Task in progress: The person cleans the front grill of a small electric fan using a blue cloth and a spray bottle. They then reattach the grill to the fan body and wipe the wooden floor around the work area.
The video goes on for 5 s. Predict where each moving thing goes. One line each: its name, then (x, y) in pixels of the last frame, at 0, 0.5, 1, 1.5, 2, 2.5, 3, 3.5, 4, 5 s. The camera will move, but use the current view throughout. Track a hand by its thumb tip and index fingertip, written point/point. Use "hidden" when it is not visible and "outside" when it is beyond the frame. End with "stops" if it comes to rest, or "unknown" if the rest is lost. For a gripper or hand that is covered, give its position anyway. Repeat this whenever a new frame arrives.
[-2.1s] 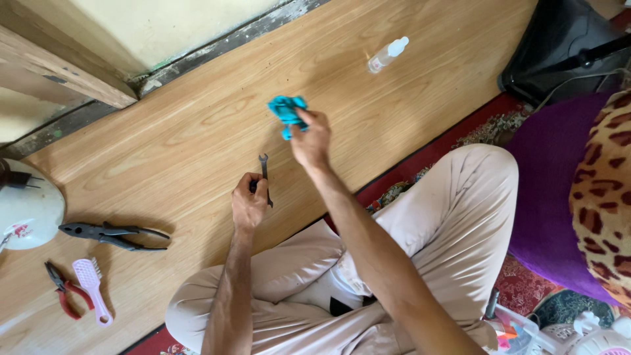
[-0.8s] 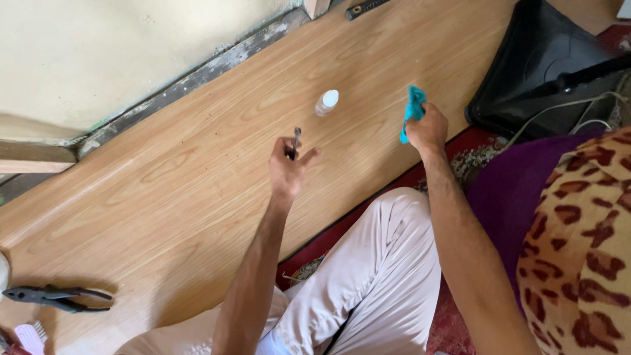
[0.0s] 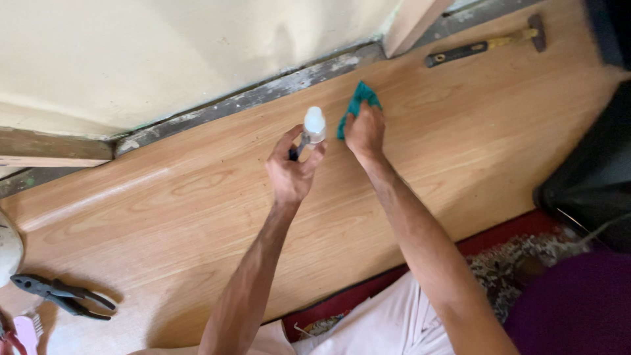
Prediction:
blue cloth: (359, 103) (279, 115) (246, 187) (216, 184) (200, 139) (238, 170) (192, 215) (180, 167) (199, 195) (155, 204)
small clear spray bottle: (314, 128) (210, 166) (185, 192) (163, 204) (152, 210) (146, 209) (98, 220) (117, 216) (137, 214) (120, 207)
small metal wrench: (299, 148) (172, 198) (133, 233) (97, 253) (84, 262) (73, 261) (1, 289) (25, 281) (41, 272) (33, 277)
left hand: (324, 144)/(302, 127) (232, 179)/(211, 170) (207, 202)/(188, 194) (186, 212)/(169, 205) (177, 217)/(160, 210) (172, 216)/(157, 209) (133, 229)/(109, 219) (143, 227)/(125, 215) (159, 225)/(144, 211) (147, 223)/(131, 210)
right hand: (350, 113)/(362, 100) (283, 116)/(284, 96) (272, 179)/(250, 182) (247, 181)/(235, 181) (213, 138)/(219, 136) (265, 164)/(249, 164) (222, 204)/(205, 207) (208, 158)/(177, 161) (226, 187)/(208, 188) (181, 208)/(149, 185)

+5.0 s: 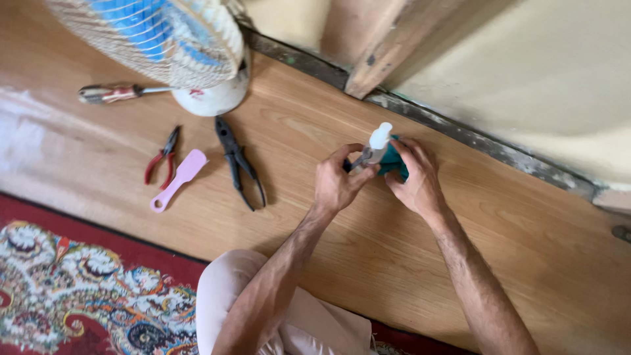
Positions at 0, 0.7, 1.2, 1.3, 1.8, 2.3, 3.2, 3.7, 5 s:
blue cloth: (393, 161) (412, 150) stops
small clear spray bottle: (377, 144) (331, 156) (286, 154) (283, 155) (278, 154) (280, 155) (273, 157) (275, 160) (264, 154)
small metal wrench: (359, 162) (256, 186) (229, 171) (228, 170) (212, 162) (199, 184) (199, 184) (199, 184) hidden
pink brush: (179, 178) (179, 178) (179, 178) (179, 178) (194, 183) (198, 165) (227, 163) (227, 163) (223, 144)
red-handled needle-nose pliers: (165, 156) (165, 156) (165, 156) (165, 156) (165, 156) (187, 143) (212, 145) stops
screwdriver with patterned handle: (123, 93) (123, 93) (123, 93) (123, 93) (123, 93) (123, 93) (123, 93) (143, 102) (200, 162)
left hand: (375, 170)/(360, 148) (295, 173)/(259, 148) (269, 180)/(233, 147) (268, 181)/(234, 149) (241, 167)/(232, 157) (219, 165)/(181, 143) (200, 118)/(178, 98) (178, 108)/(176, 101) (243, 173)/(239, 153)
right hand: (388, 174)/(394, 142) (317, 167)/(325, 142) (284, 164)/(289, 140) (281, 166)/(284, 141) (278, 164)/(283, 141) (281, 175)/(288, 146) (272, 170)/(281, 153) (273, 170)/(278, 159) (285, 183)/(290, 153)

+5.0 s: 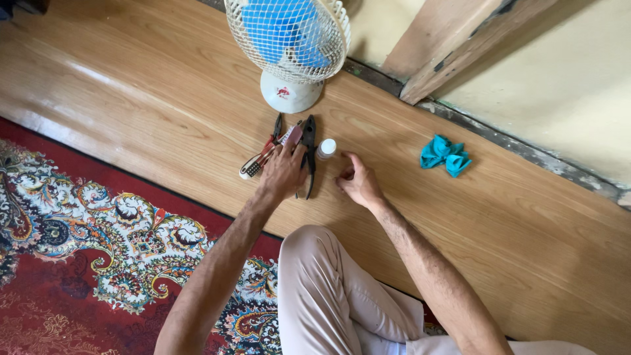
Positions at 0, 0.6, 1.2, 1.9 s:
pink brush: (291, 141) (292, 164) stops
left hand: (305, 167)/(303, 150) (327, 188)/(324, 160) (379, 233)/(379, 199) (382, 262)/(380, 232)
right hand: (338, 181)/(343, 155) (373, 198)/(387, 161) (415, 230)/(440, 185) (433, 251)/(463, 211)

